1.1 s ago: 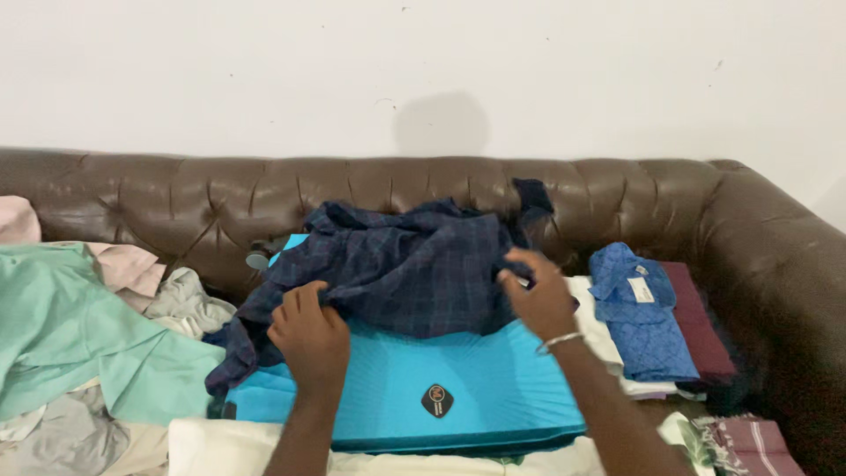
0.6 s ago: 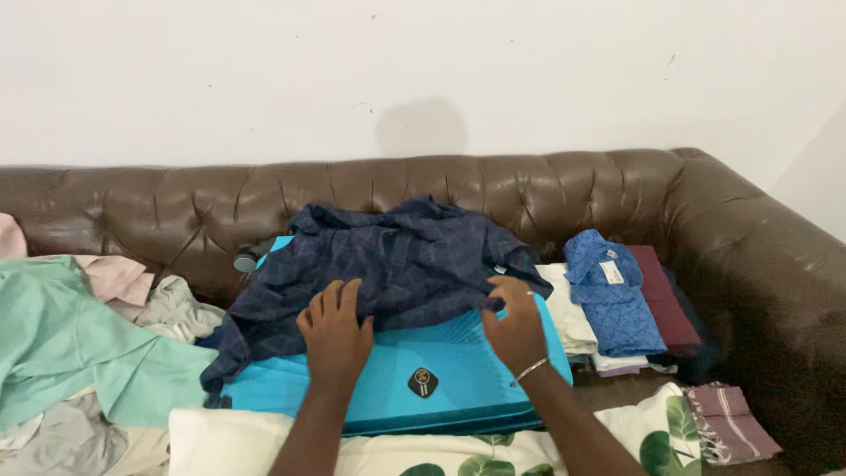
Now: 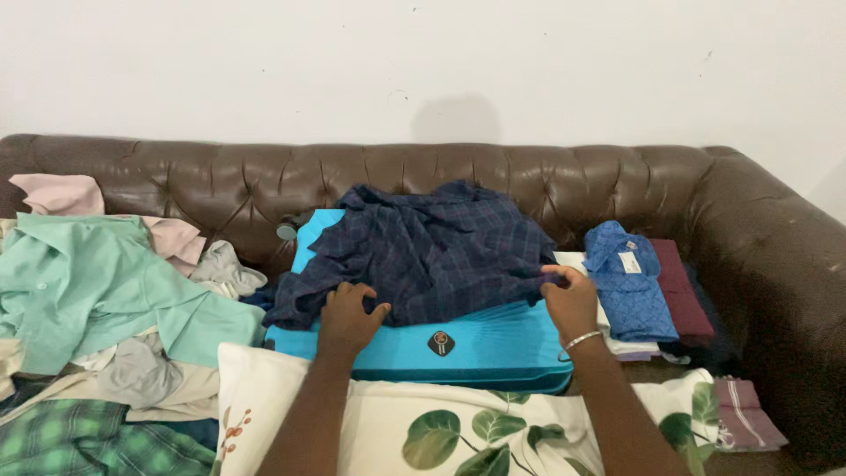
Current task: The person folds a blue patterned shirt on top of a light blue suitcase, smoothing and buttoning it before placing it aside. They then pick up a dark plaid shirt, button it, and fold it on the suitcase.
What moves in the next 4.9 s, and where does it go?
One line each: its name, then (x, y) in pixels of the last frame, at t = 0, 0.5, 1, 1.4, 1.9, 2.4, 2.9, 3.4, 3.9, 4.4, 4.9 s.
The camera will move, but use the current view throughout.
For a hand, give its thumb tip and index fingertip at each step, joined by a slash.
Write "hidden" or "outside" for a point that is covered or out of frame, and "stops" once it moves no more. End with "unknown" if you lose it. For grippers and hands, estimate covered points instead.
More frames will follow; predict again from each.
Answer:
dark navy plaid shirt: (426, 258) (434, 252) (425, 244) (430, 263) (430, 274) (421, 271) (407, 269) (419, 275) (412, 279) (392, 270) (398, 268)
left hand: (384, 308)/(370, 296) (348, 310)/(353, 285) (316, 266)/(314, 259) (348, 299)/(342, 311) (361, 282)/(343, 275) (299, 224)/(292, 223) (369, 257)/(331, 230) (376, 212)/(358, 204) (346, 207)/(322, 191) (421, 276)/(388, 242) (414, 275)/(377, 242)
right hand: (543, 287)/(541, 271) (550, 301)/(556, 294) (525, 272)/(525, 266) (541, 286)/(551, 288) (465, 302)/(470, 277) (463, 309)/(483, 279) (461, 313)/(490, 280) (462, 313)/(492, 282) (462, 310)/(491, 277) (459, 276)/(476, 282) (477, 171)/(488, 154)

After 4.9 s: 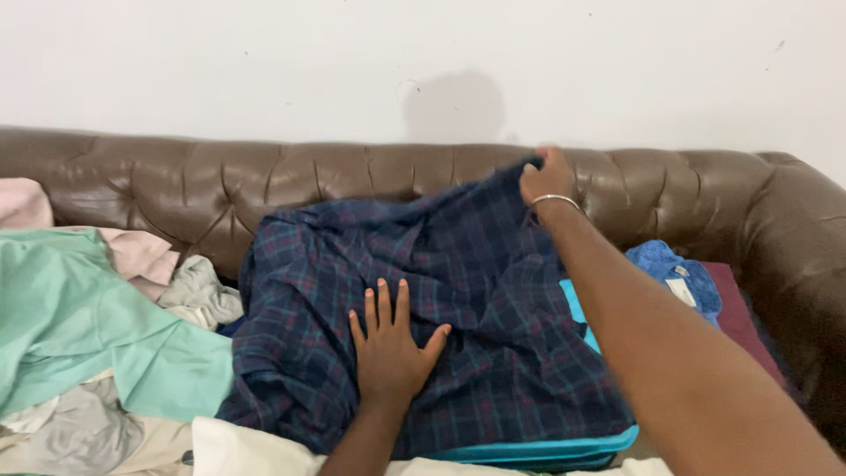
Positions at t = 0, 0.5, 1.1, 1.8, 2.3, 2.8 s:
dark navy plaid shirt: (423, 311) (422, 311) (402, 295) (422, 290) (426, 294) (443, 298)
left hand: (448, 329)/(399, 282) (444, 328)/(401, 279) (443, 322)/(403, 281) (404, 265)/(367, 232) (437, 331)/(399, 292) (429, 332)/(391, 285)
right hand: (523, 185)/(537, 163) (480, 297)/(507, 262) (441, 251)/(467, 218) (559, 337)/(597, 313) (650, 312)/(643, 316) (544, 374)/(552, 362)

